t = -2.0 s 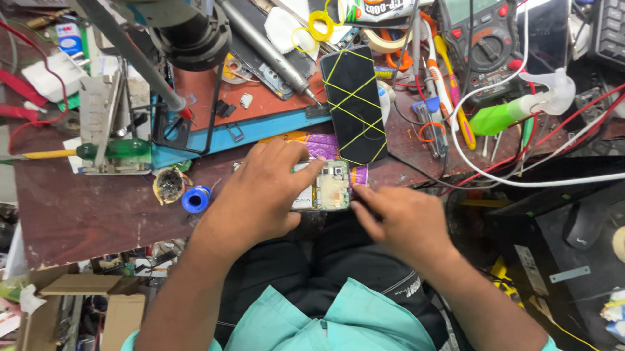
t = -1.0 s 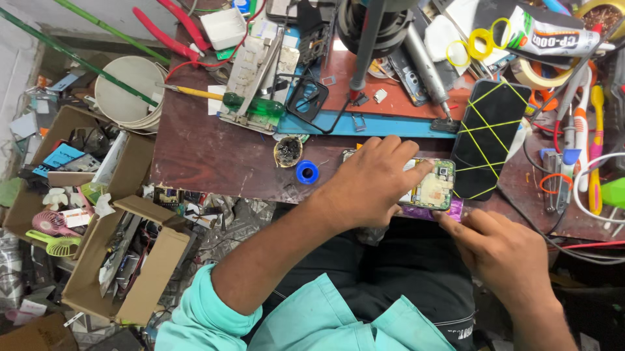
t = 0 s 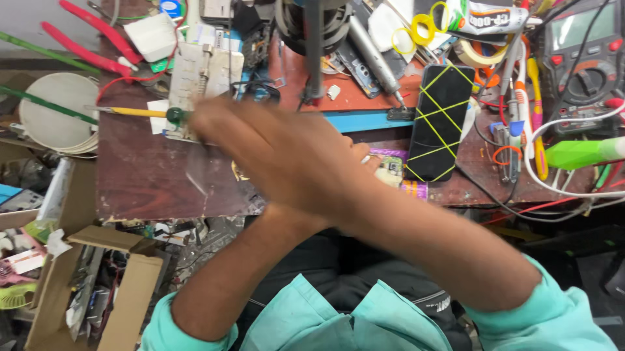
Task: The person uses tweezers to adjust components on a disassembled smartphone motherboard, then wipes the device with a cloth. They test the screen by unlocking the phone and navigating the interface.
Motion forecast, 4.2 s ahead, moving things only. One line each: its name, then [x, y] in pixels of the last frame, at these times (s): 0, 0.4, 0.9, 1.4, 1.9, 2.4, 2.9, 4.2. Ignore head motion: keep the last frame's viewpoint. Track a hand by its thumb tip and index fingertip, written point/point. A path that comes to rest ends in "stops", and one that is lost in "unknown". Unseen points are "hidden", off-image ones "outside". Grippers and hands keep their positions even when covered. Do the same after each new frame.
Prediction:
disassembled smartphone: [383, 170] [345, 174] [339, 175] stops
long metal tweezers: [197, 171] [520, 204] [471, 221] [464, 228] [474, 225] [476, 199] [478, 215] [473, 177]
left hand: [361, 182]/[377, 149] [369, 222]/[379, 159] [385, 223]/[387, 163] [386, 223]/[379, 179] stops
right hand: [235, 144]/[209, 118] [473, 191]/[520, 184] [429, 210]/[463, 209] [421, 212]/[456, 215] [429, 207]/[463, 207] [439, 193]/[503, 164] [432, 207]/[504, 182] [436, 185]/[468, 153]

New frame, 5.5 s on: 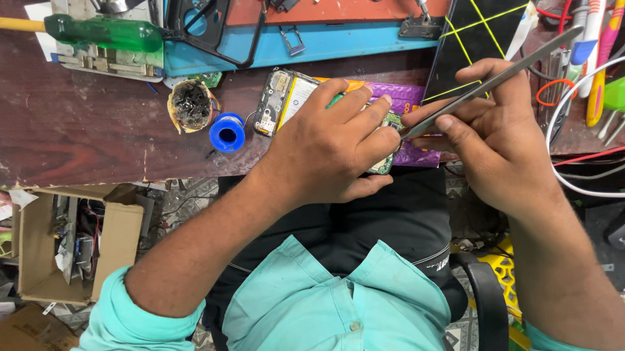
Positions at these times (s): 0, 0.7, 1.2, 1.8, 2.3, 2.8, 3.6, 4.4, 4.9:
disassembled smartphone: [327, 121] [327, 121] [329, 120] [332, 120] [331, 120] [332, 120] [335, 124] [331, 118] [351, 120]
long metal tweezers: [491, 83] [463, 69] [461, 71] [484, 79] [481, 82] [474, 81] [526, 148] [551, 171] [437, 189]
left hand: [383, 180]/[386, 137] [382, 181]/[383, 137] [386, 181]/[377, 140] [385, 180]/[378, 138] [384, 180]/[373, 140] [392, 161]/[375, 133] [366, 157]/[375, 140] [377, 134]/[377, 119] outside
right hand: [445, 121]/[462, 76] [437, 105]/[455, 48] [437, 104]/[456, 46] [450, 113]/[476, 59] [446, 112]/[474, 62] [442, 112]/[470, 60] [478, 147]/[530, 126] [489, 161]/[550, 157] [415, 183]/[427, 172]

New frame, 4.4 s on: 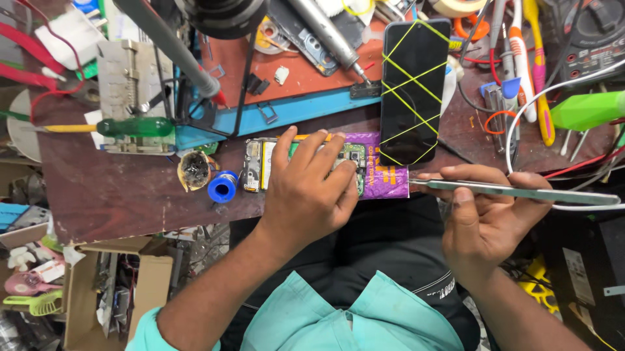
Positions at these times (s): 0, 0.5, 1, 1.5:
long metal tweezers: [515, 191] [420, 217] [407, 229] [405, 231]
left hand: [352, 174]/[349, 162] [346, 2]/outside outside outside
right hand: [460, 187]/[510, 178] [401, 213]/[405, 202] [392, 223]/[399, 213] [391, 222]/[396, 215]

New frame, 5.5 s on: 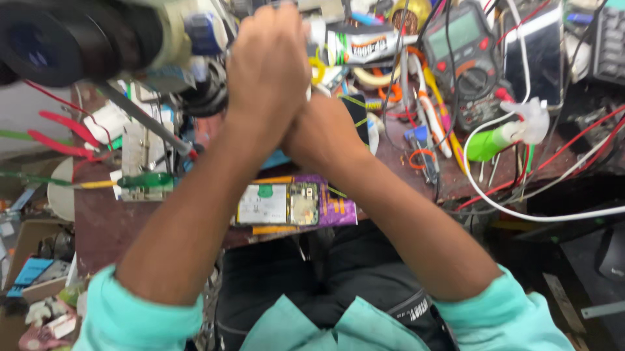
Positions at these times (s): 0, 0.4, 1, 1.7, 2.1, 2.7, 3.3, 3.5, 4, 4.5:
long metal tweezers: hidden [300, 70] [296, 27] hidden hidden [377, 210] [397, 221] [388, 229] [380, 234] [372, 238]
small white wiping cloth: hidden [304, 269] [255, 298] [285, 277] [300, 256] [330, 239] [283, 246] [285, 251] [283, 250] [291, 250]
stack of white cloths: hidden [285, 83] [304, 54] hidden hidden hidden hidden hidden hidden hidden
left hand: [317, 24]/[299, 30] [286, 265]/[278, 264] [250, 287]/[245, 289] [279, 277]/[273, 280] [291, 236]/[295, 252] [317, 247]/[324, 231] [267, 245]/[270, 221] [272, 246]/[275, 230] [269, 239]/[272, 228] [288, 255]/[290, 239]
right hand: [276, 123]/[280, 126] [310, 98]/[319, 76] [307, 41]/[309, 25] outside [349, 186]/[343, 175] [357, 224]/[352, 225] [404, 212]/[383, 218] [394, 221]/[373, 229] [396, 224]/[370, 236] [376, 232]/[361, 223]

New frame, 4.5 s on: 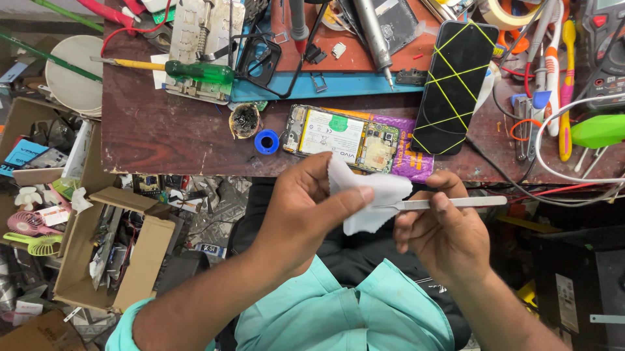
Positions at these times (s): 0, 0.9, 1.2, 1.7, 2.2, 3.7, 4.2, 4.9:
long metal tweezers: [441, 204] [458, 206] [434, 214] hidden hidden hidden hidden hidden
small white wiping cloth: [367, 196] [420, 227] [427, 246] [413, 245] [408, 279] [426, 290] [404, 279] [411, 242]
left hand: [366, 201]/[366, 184] [386, 243]/[394, 227] [395, 248]/[409, 236] [401, 256]/[398, 239] [403, 269]/[416, 253] [416, 286]/[415, 272] [404, 278]/[410, 267] [407, 249]/[397, 239]
right hand: [449, 199]/[433, 185] [468, 212]/[441, 208] [438, 201]/[423, 227] [397, 243]/[417, 213] [411, 269]/[416, 249] [419, 305]/[418, 256] [419, 264]/[418, 241] [398, 258]/[420, 236]

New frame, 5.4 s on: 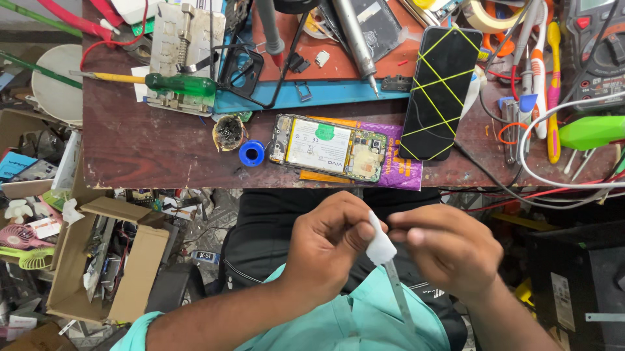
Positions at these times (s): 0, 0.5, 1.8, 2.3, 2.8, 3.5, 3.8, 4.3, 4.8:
long metal tweezers: [393, 278] [430, 275] [436, 221] [432, 217] [430, 217] [478, 199] [467, 193] [441, 176] [441, 175]
small white wiping cloth: [379, 244] [388, 250] [389, 182] [387, 179] [386, 178] [413, 182] [402, 179] [389, 168] [393, 173]
left hand: [373, 232]/[377, 233] [383, 250]/[373, 238] [367, 173]/[373, 159] [371, 169]/[373, 160] [371, 170]/[372, 161] [372, 171]/[371, 163] [374, 170]/[373, 161] [375, 171]/[372, 165] [377, 170]/[370, 166]
right hand: [400, 247]/[415, 231] [387, 270]/[394, 242] [394, 190]/[403, 186] [391, 188]/[400, 182] [390, 188]/[398, 183] [418, 183]/[425, 169] [406, 180]/[408, 166] [405, 176]/[395, 161] [393, 171]/[393, 161]

